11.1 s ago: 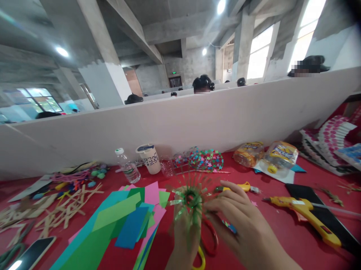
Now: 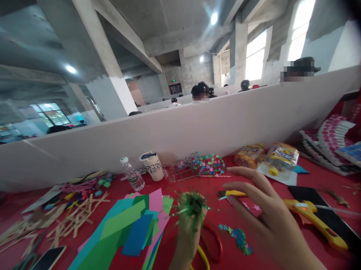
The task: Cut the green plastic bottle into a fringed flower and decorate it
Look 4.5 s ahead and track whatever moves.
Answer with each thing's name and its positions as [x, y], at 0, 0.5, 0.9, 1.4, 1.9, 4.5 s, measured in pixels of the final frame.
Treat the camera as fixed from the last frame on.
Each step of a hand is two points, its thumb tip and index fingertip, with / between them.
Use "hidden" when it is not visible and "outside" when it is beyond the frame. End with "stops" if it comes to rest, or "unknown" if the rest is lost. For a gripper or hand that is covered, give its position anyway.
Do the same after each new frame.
green plastic bottle fringed flower: [195, 206] [198, 210] [205, 259] [199, 247] [203, 254] [201, 244]
yellow hot glue gun: [308, 213] [308, 213] [308, 213] [308, 213] [308, 213] [268, 204]
left hand: [198, 198]/[198, 195] [206, 221]/[200, 210] outside/[208, 253] [206, 268]/[203, 243] [196, 269]/[200, 244] outside/[267, 240]
right hand: [233, 198]/[225, 193] [219, 198]/[214, 199] [221, 253]/[217, 238] [202, 226]/[200, 217] [229, 230]/[227, 233] [262, 214]/[265, 217]

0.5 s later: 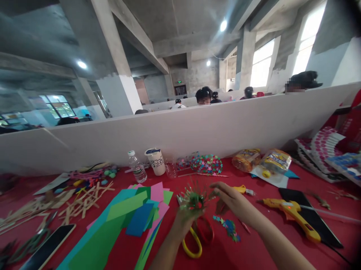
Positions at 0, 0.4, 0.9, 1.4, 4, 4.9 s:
green plastic bottle fringed flower: [195, 200] [198, 242] [193, 233] [197, 236] [196, 227] [196, 227]
yellow hot glue gun: [292, 210] [292, 210] [292, 210] [292, 210] [256, 198] [254, 198]
left hand: [202, 206]/[198, 198] [206, 252]/[202, 234] [199, 246]/[198, 227] [191, 247]/[195, 229] [263, 258]/[254, 229] [232, 239]/[234, 229]
right hand: [215, 188]/[210, 190] [213, 236]/[210, 225] [198, 215]/[196, 208] [221, 218]/[219, 221] [251, 206]/[253, 210] [247, 207]/[250, 209]

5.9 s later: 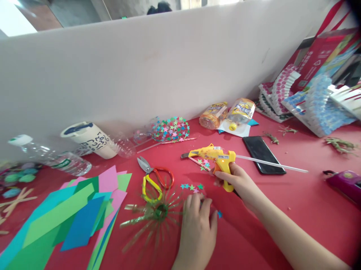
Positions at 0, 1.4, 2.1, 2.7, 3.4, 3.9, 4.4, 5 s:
yellow hot glue gun: [222, 160] [212, 175] [220, 187] [226, 199] [223, 198] [228, 210] [233, 216] [233, 217]
small red paper star: hidden [201, 201] [199, 214] [203, 212] [196, 217] [167, 199] stops
left hand: [211, 211]/[212, 202] [203, 202]/[204, 206] [199, 215]/[200, 222] [199, 220]/[204, 218] [193, 221]/[198, 232] [169, 203]/[172, 213] [167, 202]/[171, 212] [166, 201]/[171, 214]
right hand: [214, 172]/[217, 171] [203, 201]/[204, 195] [208, 208]/[208, 201] [208, 208]/[209, 204] [202, 217]/[202, 208] [216, 229]/[207, 226] [217, 231]/[207, 212] [216, 233]/[210, 215]

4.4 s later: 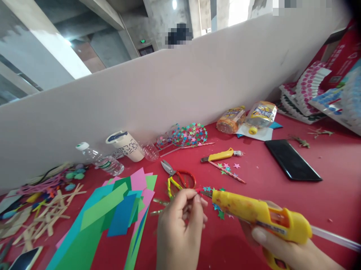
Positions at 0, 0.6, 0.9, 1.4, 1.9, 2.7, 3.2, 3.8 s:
green plastic bottle fringed flower: [164, 205] [164, 205] [164, 205] [164, 205] [164, 205] [146, 212] [151, 209] [158, 201]
yellow hot glue gun: [262, 214] [263, 215] [263, 215] [254, 199] [220, 175] stops
small red paper star: [199, 192] [199, 192] [199, 192] [195, 191] [167, 182] [170, 199] [173, 203] [176, 207]
left hand: [200, 195]/[204, 205] [200, 195]/[204, 206] [200, 195]/[205, 206] [189, 198]/[194, 195] [165, 186]/[170, 192] [168, 201]/[169, 212] [164, 205]/[168, 208] [169, 214]/[173, 209]
right hand: [247, 225]/[234, 211] [247, 227]/[237, 213] [246, 226]/[237, 212] [239, 209]/[239, 211] [219, 183]/[231, 191] [175, 199]/[170, 199] [179, 200]/[177, 205] [179, 199]/[178, 206]

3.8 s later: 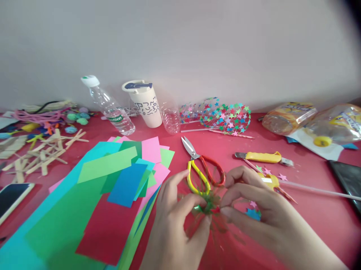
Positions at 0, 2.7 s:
green plastic bottle fringed flower: [209, 205] [212, 193]
right hand: [226, 203]/[224, 213] [231, 209]/[226, 213]

